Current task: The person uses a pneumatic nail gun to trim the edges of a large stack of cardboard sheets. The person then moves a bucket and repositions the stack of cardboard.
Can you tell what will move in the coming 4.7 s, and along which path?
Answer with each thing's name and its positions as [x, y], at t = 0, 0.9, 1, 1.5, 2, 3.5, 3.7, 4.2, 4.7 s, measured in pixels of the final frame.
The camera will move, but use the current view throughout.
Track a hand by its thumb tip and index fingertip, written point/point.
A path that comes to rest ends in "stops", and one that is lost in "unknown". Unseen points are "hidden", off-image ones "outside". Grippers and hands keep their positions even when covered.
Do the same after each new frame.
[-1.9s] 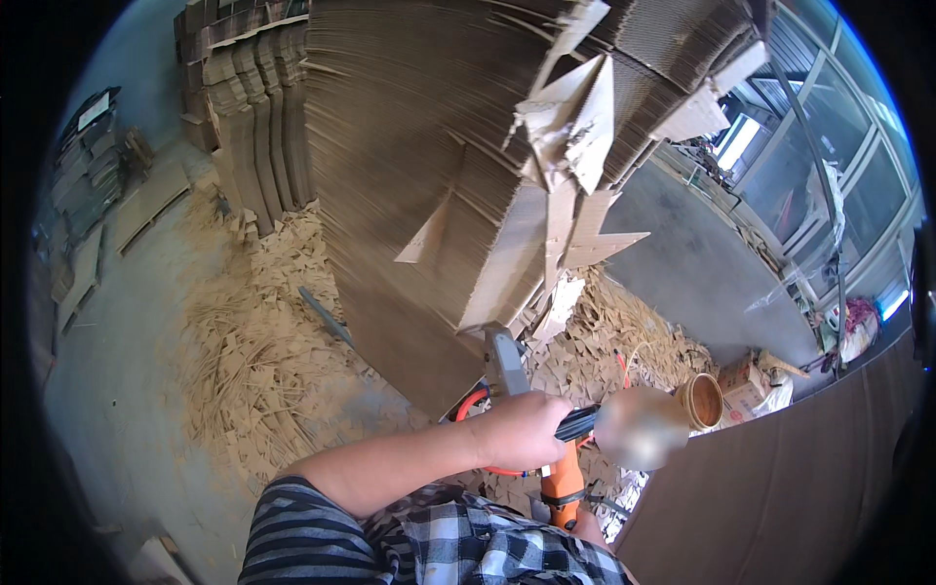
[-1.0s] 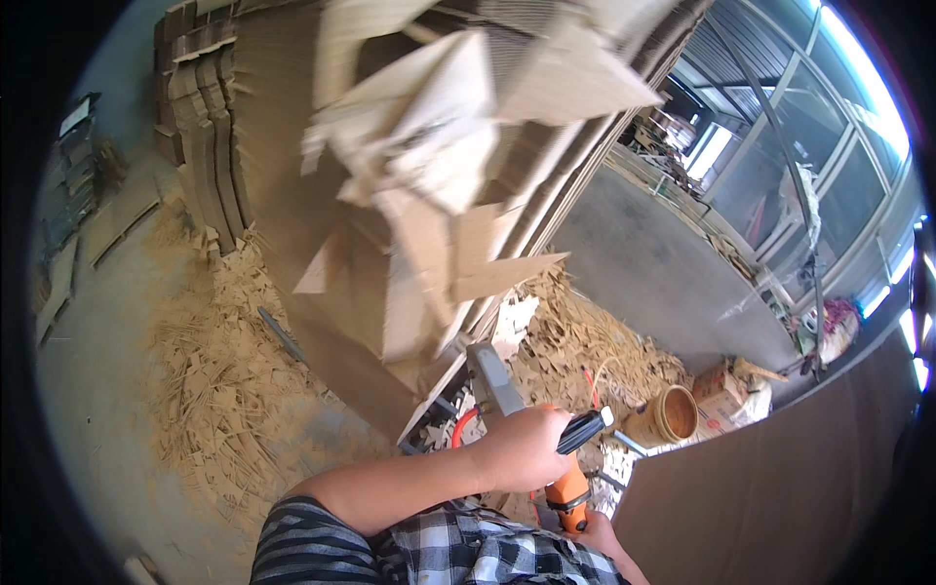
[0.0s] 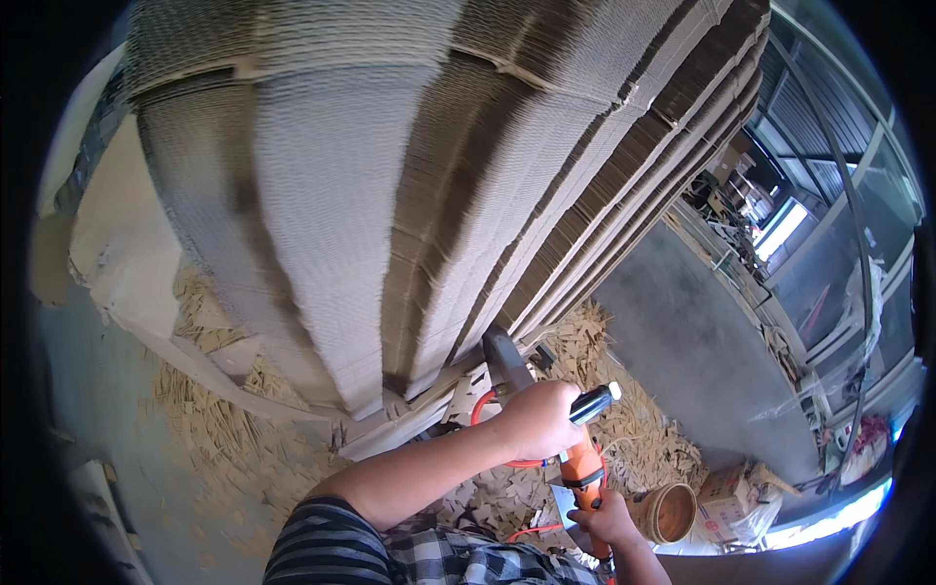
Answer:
orange pneumatic cardboard stripping tool: [565, 436] [538, 412] [532, 414] [515, 424] [504, 430] [481, 437] [479, 436] [475, 444] [463, 449]
left hand: [575, 428]/[570, 414] [549, 421]/[544, 385] [548, 423]/[542, 385] [522, 427]/[514, 403] [504, 433]/[491, 419] [492, 440]/[475, 427] [488, 439]/[477, 421] [475, 448]/[461, 435] [458, 455]/[452, 442]
right hand: [572, 514]/[582, 504] [565, 488]/[566, 479] [556, 490]/[557, 481] [543, 491]/[544, 483] [534, 491]/[534, 484] [511, 488]/[511, 483] [508, 490]/[508, 485] [503, 488]/[503, 482] [488, 493]/[490, 490]

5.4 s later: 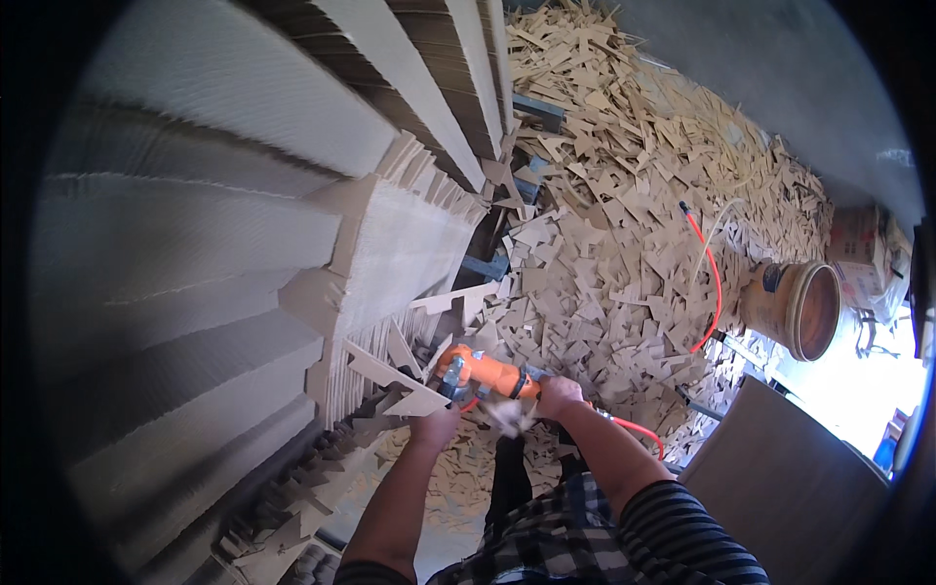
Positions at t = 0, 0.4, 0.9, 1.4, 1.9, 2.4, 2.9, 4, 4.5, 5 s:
orange pneumatic cardboard stripping tool: [477, 370] [479, 364] [480, 357] [479, 360] [570, 433] [477, 353] [510, 312] [506, 288] stops
left hand: [456, 401]/[441, 384] [458, 397]/[447, 383] [461, 385]/[452, 372] [451, 383]/[438, 362] [585, 507]/[567, 487] [443, 456]/[405, 403] [478, 387]/[452, 345] [494, 326]/[469, 292] [493, 325]/[485, 288] [492, 323]/[480, 304]
right hand: [541, 400]/[544, 388] [540, 393]/[543, 380] [540, 387]/[544, 376] [539, 395]/[544, 387] [629, 480]/[640, 464] [628, 427]/[630, 396] [648, 400]/[648, 373] [605, 347]/[604, 331] [590, 338]/[592, 326] [582, 333]/[583, 324]

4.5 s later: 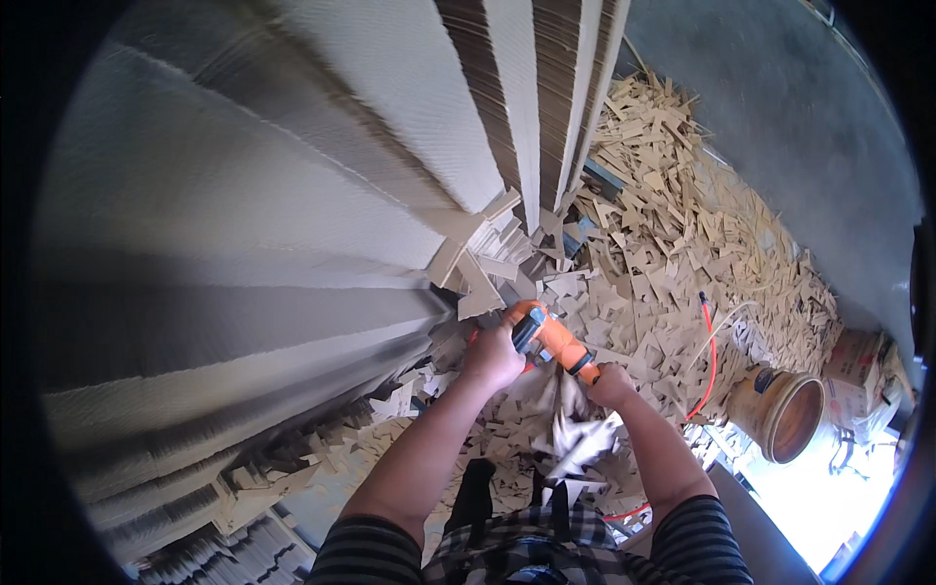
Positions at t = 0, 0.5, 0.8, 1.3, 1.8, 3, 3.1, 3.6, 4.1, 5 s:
orange pneumatic cardboard stripping tool: [535, 328] [530, 328] [528, 325] [528, 326] [519, 329] [583, 341] [585, 370] [599, 312] [586, 336] [566, 317]
left hand: [518, 354]/[519, 322] [515, 352]/[508, 333] [514, 346]/[508, 327] [509, 342]/[507, 326] [496, 332]/[493, 322] [572, 383]/[553, 354] [582, 406]/[573, 374] [606, 382]/[588, 344] [597, 397]/[585, 374] [565, 358]/[554, 334]
right hand: [590, 389]/[595, 379] [584, 383]/[587, 376] [580, 382]/[583, 374] [568, 379]/[573, 377] [550, 389]/[558, 387] [647, 440]/[653, 421] [637, 456]/[645, 440] [651, 404]/[654, 386] [624, 418]/[631, 404] [613, 392]/[616, 380]

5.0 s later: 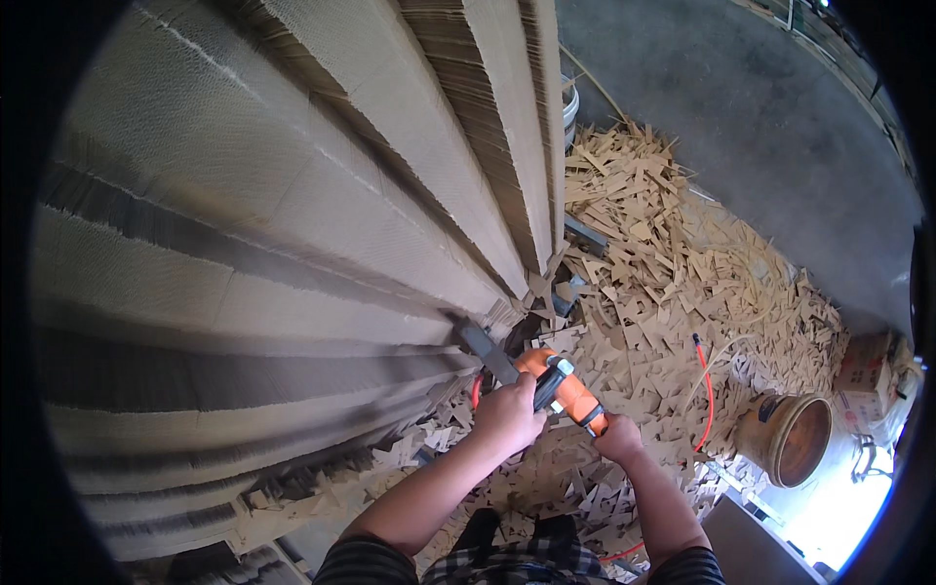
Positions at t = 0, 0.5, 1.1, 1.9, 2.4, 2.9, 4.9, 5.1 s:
orange pneumatic cardboard stripping tool: [544, 374] [549, 415] [545, 362] [547, 364] [529, 395] [513, 396] [467, 529] [423, 578]
left hand: [537, 412]/[526, 391] [551, 451]/[540, 435] [538, 388]/[528, 366] [537, 370]/[527, 363] [518, 404]/[509, 395] [493, 388]/[493, 377] [452, 574]/[451, 553] outside
right hand: [597, 439]/[602, 428] [598, 466]/[602, 457] [603, 420]/[607, 410] [590, 418]/[595, 414] [573, 446]/[579, 441] [536, 459]/[540, 457] outside/[536, 577] outside

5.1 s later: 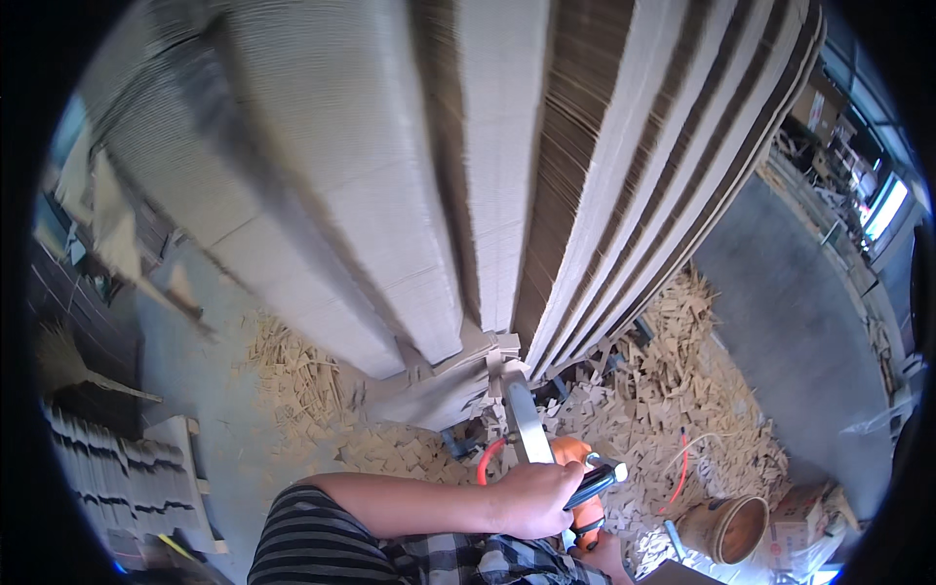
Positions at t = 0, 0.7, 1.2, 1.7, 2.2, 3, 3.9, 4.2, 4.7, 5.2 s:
orange pneumatic cardboard stripping tool: [562, 465] [540, 439] [531, 434] [537, 431] [532, 434] [525, 432] [512, 440] stops
left hand: [564, 512]/[567, 483] [537, 474]/[535, 439] [528, 462]/[526, 436] [524, 455]/[529, 428] [523, 450]/[534, 423] [511, 443]/[514, 425] [496, 450]/[503, 430] [499, 450]/[503, 433] stops
right hand: [566, 551]/[583, 542] [551, 529]/[566, 523] [544, 526]/[562, 519] [556, 525]/[567, 515] [554, 518]/[563, 514] [547, 508]/[554, 506] [528, 503]/[536, 502] [529, 498]/[535, 497] [530, 493]/[536, 492] [532, 488]/[537, 487]

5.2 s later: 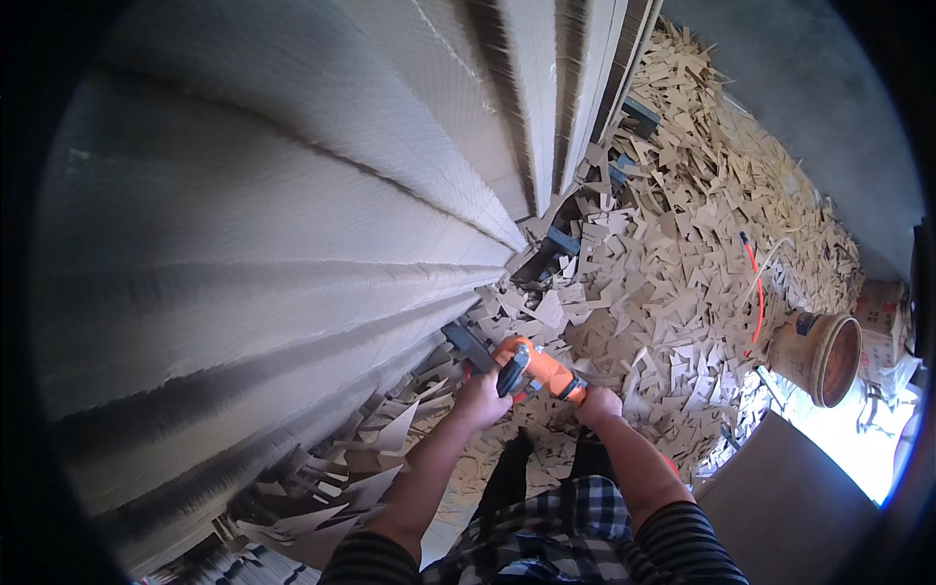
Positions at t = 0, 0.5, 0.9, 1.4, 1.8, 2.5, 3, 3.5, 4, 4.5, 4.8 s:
orange pneumatic cardboard stripping tool: [521, 360] [524, 349] [525, 344] [523, 343] [551, 398] outside outside [443, 584] [450, 548] [448, 494] [438, 471]
left hand: [505, 397]/[500, 370] [512, 381]/[505, 358] [515, 373]/[508, 352] [505, 360]/[501, 344] [543, 411]/[525, 403] outside outside outside outside outside/[402, 567] [396, 548]/[407, 534]
right hand: [581, 405]/[587, 397] [584, 390]/[589, 383] [581, 387]/[589, 376] [575, 391]/[581, 387] [607, 460]/[614, 451] outside outside/[568, 575] outside/[562, 570] [508, 533]/[528, 505] [493, 476]/[509, 446] [500, 468]/[516, 438]

